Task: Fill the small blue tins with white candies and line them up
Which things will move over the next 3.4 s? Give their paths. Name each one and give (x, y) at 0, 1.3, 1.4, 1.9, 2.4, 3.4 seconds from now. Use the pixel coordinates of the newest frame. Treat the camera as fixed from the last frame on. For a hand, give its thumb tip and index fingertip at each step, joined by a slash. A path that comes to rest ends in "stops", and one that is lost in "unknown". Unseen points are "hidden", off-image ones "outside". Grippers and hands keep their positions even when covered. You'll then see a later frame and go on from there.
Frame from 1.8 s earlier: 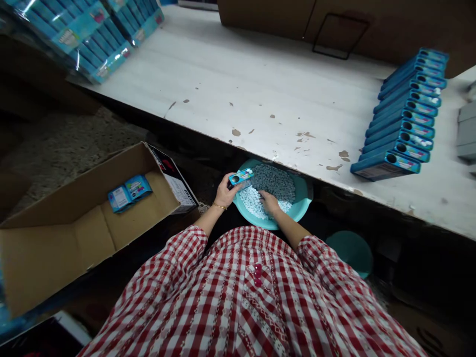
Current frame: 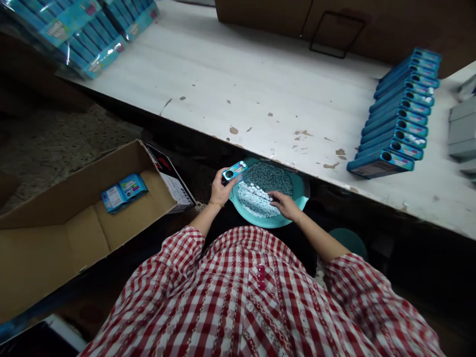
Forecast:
small blue tin: (234, 173) (240, 179) (240, 177) (239, 175) (258, 185) (261, 191)
long metal scoop: (259, 194) (267, 182) (257, 184) (268, 192) (266, 191) (264, 182)
left hand: (236, 179)/(230, 170) (241, 183)/(236, 174) (242, 183)/(236, 173) (240, 182)/(235, 172) (252, 191)/(255, 180) (274, 196)/(272, 178)
right hand: (271, 203)/(267, 195) (278, 193)/(272, 190) (267, 196)/(261, 191) (278, 202)/(274, 193) (282, 193)/(277, 194) (282, 196)/(278, 176)

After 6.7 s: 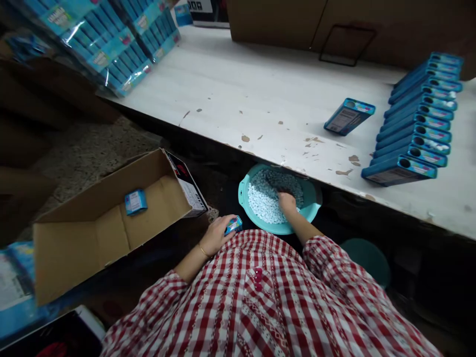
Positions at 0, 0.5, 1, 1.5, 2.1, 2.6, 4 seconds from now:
small blue tin: (233, 225) (235, 208) (240, 196) (266, 197) (266, 195) (249, 189) (258, 192)
long metal scoop: (274, 187) (268, 198) (268, 201) (280, 199) (279, 196) (276, 196) (283, 192)
left hand: (234, 231)/(236, 220) (232, 210)/(228, 205) (241, 202)/(235, 193) (261, 201)/(263, 191) (260, 201)/(262, 191) (250, 195)/(244, 186) (255, 198)/(255, 188)
right hand: (280, 196)/(274, 191) (278, 205)/(272, 201) (281, 210)/(275, 202) (293, 205)/(285, 197) (291, 198)/(287, 200) (293, 203)/(287, 199) (302, 197)/(289, 193)

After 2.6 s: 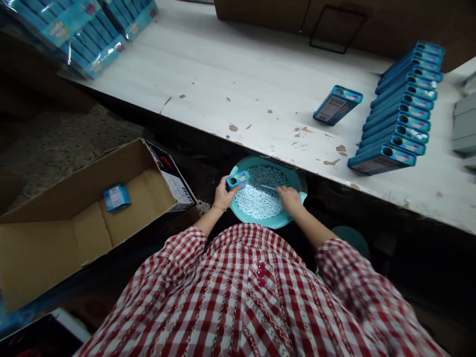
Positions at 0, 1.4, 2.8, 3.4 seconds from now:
small blue tin: (238, 179) (249, 184) (251, 185) (239, 180)
long metal scoop: (266, 187) (272, 183) (264, 184) (259, 203)
left hand: (240, 186)/(233, 178) (245, 189)/(244, 179) (247, 191)/(247, 180) (239, 187)/(233, 178)
right hand: (283, 194)/(277, 190) (291, 187)/(279, 184) (280, 185)/(275, 185) (268, 206)/(259, 205)

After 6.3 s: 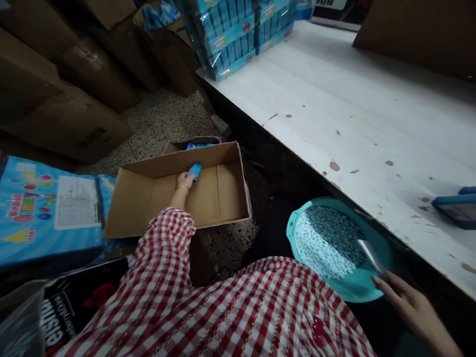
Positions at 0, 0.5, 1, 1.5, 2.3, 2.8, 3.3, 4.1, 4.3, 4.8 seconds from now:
small blue tin: (194, 173) (274, 262) (281, 250) (318, 229) (317, 228) (311, 223) (322, 232) (315, 226) (311, 225) (319, 230)
long metal scoop: hidden (333, 234) (314, 244) (348, 252) (355, 244) (316, 250) (342, 249) (320, 236) (313, 248) (341, 254)
left hand: (196, 177)/(189, 173) (275, 277)/(289, 255) (293, 259)/(283, 233) (314, 237)/(317, 221) (312, 235)/(317, 221) (311, 231)/(309, 216) (314, 237)/(322, 225) (312, 232)/(314, 218) (311, 232)/(311, 217) (314, 235)/(319, 221)

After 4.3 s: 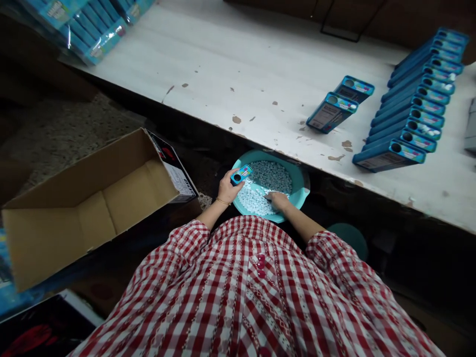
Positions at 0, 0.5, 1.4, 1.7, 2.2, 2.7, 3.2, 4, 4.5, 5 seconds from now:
small blue tin: (240, 176) (248, 177) (244, 178) (241, 176) (251, 180) (250, 180) (273, 166) (321, 126) (328, 124) (328, 124)
long metal scoop: (263, 196) (270, 188) (266, 187) (264, 200) (268, 186) (278, 182) (272, 193) (272, 193) (268, 190) (292, 185)
teal basin of white candies: (269, 185) (269, 185) (269, 185) (269, 185) (269, 185) (269, 185) (269, 185) (269, 185) (266, 187) (248, 188)
left hand: (244, 182)/(240, 170) (248, 184)/(248, 171) (245, 185)/(244, 173) (242, 183)/(240, 170) (249, 187)/(251, 174) (248, 187)/(250, 175) (261, 183)/(250, 159) (235, 202)/(232, 192) (238, 192)/(232, 187) (226, 204)/(223, 196)
right hand: (271, 200)/(265, 199) (281, 192)/(273, 190) (277, 192)/(272, 191) (271, 202)/(263, 200) (285, 188)/(274, 187) (298, 188)/(286, 186) (284, 170)/(279, 152) (310, 152)/(309, 136) (281, 195)/(278, 194) (315, 196)/(307, 193)

